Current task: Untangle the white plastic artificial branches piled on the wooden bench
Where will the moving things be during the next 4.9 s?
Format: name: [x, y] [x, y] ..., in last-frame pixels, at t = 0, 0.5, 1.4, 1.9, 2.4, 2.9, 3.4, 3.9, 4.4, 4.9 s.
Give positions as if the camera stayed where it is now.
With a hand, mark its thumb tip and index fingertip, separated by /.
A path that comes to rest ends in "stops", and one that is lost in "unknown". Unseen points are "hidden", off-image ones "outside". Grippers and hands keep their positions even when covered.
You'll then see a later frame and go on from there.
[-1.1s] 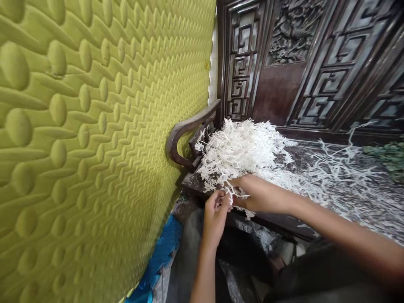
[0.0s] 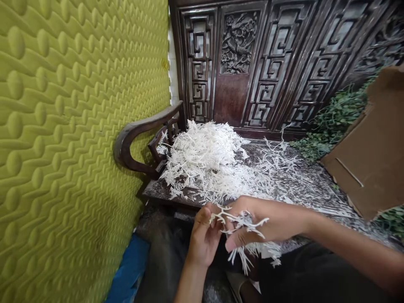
white plastic branch bunch: [239, 224] [238, 216] [231, 206] [230, 218] [225, 240] [231, 212] [237, 202] [238, 206] [252, 229] [248, 190]
left hand: [210, 207]/[213, 223] [216, 203]/[199, 184] [221, 206]/[224, 208] [219, 204]/[220, 211] [196, 197]/[197, 195] [210, 200]/[219, 197] [231, 213]/[230, 203] [231, 213]/[235, 225] [247, 257]/[239, 281] [229, 214]/[233, 216]
right hand: [232, 249]/[244, 244] [242, 229]/[243, 222] [226, 213]/[237, 209] [242, 219]/[236, 222] [233, 248]/[242, 250] [234, 217]/[238, 221] [227, 202]/[230, 208] [226, 216]/[232, 224] [259, 269]/[249, 268] [233, 202]/[239, 205]

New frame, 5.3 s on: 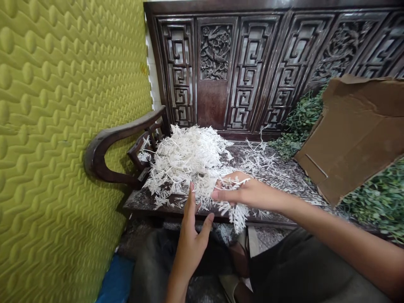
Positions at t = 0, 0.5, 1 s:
white plastic branch bunch: [233, 194] [232, 196] [223, 201]
left hand: [209, 212]/[195, 187] [195, 205]/[183, 188] [224, 219]/[217, 209]
right hand: [215, 198]/[221, 203] [216, 204]/[219, 207] [211, 208]/[217, 207]

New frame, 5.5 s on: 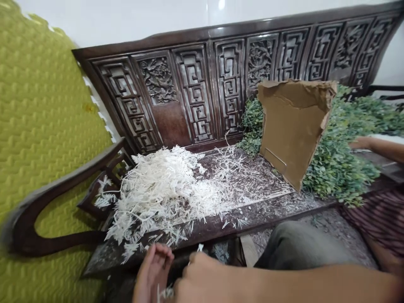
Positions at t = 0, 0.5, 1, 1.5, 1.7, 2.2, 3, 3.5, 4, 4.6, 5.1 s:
white plastic branch bunch: hidden [167, 266] [172, 255] [163, 260] [168, 264] [168, 267] [170, 262] [172, 259] [174, 265] [173, 270] [175, 258]
left hand: [162, 246]/[162, 254] [146, 285]/[164, 266] [153, 278]/[159, 278] [134, 277]/[157, 258] [161, 269]/[162, 279] [154, 269]/[163, 292] [116, 269]/[123, 295] [145, 255]/[142, 232] [156, 255]/[158, 280] [161, 249]/[162, 237] [137, 258]/[165, 270]

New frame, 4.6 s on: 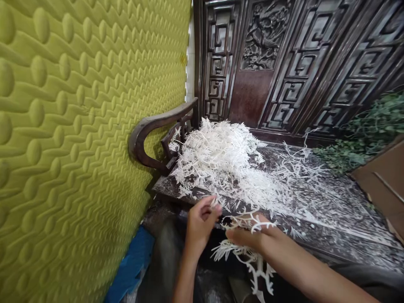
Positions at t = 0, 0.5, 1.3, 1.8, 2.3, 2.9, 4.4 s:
white plastic branch bunch: [249, 233] [252, 225] [305, 175] [302, 185] [270, 223] [277, 211] [336, 210]
left hand: [222, 207]/[219, 198] [211, 203]/[228, 225] [215, 267]/outside [237, 220]/[221, 194] [236, 214]/[238, 225] [234, 205]/[220, 182] [213, 143]/[209, 135]
right hand: [230, 225]/[235, 233] [235, 216]/[238, 236] [278, 185]/[281, 196] [273, 184]/[282, 199] [258, 224]/[266, 237] [261, 210]/[267, 216] [293, 226]/[286, 224]

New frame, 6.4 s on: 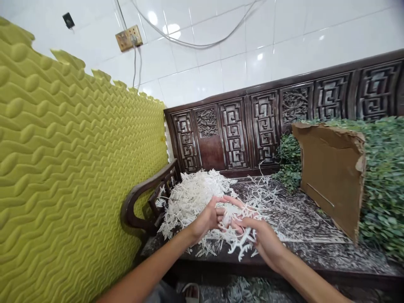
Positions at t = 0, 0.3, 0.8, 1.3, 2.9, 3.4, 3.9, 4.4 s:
white plastic branch bunch: [239, 231] [236, 226] [229, 198] [224, 201] [228, 204] [225, 204] [228, 201] [230, 199]
left hand: [219, 199]/[232, 207] [225, 203]/[230, 211] [214, 197]/[214, 199] [214, 203]/[212, 209] [217, 201]/[211, 209] [215, 198]/[214, 204] [191, 191]/[192, 198] [208, 205]/[213, 203]

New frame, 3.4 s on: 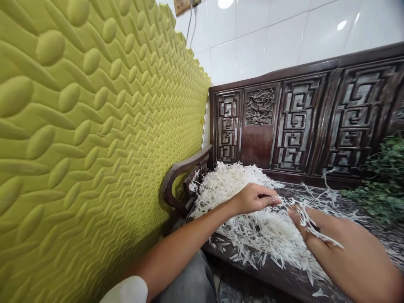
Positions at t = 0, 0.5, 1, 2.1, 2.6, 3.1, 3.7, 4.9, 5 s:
white plastic branch bunch: [306, 219] [311, 216] [316, 214] [311, 221] [307, 239] [293, 261] [323, 238] [316, 236] [315, 235]
left hand: [287, 205]/[278, 211] [242, 185]/[242, 194] [268, 210]/[274, 209] [293, 229]/[290, 233] [287, 249]/[276, 256] [271, 247]/[274, 257] [274, 225]/[280, 210] [295, 247]/[286, 247] [294, 243]/[284, 244]

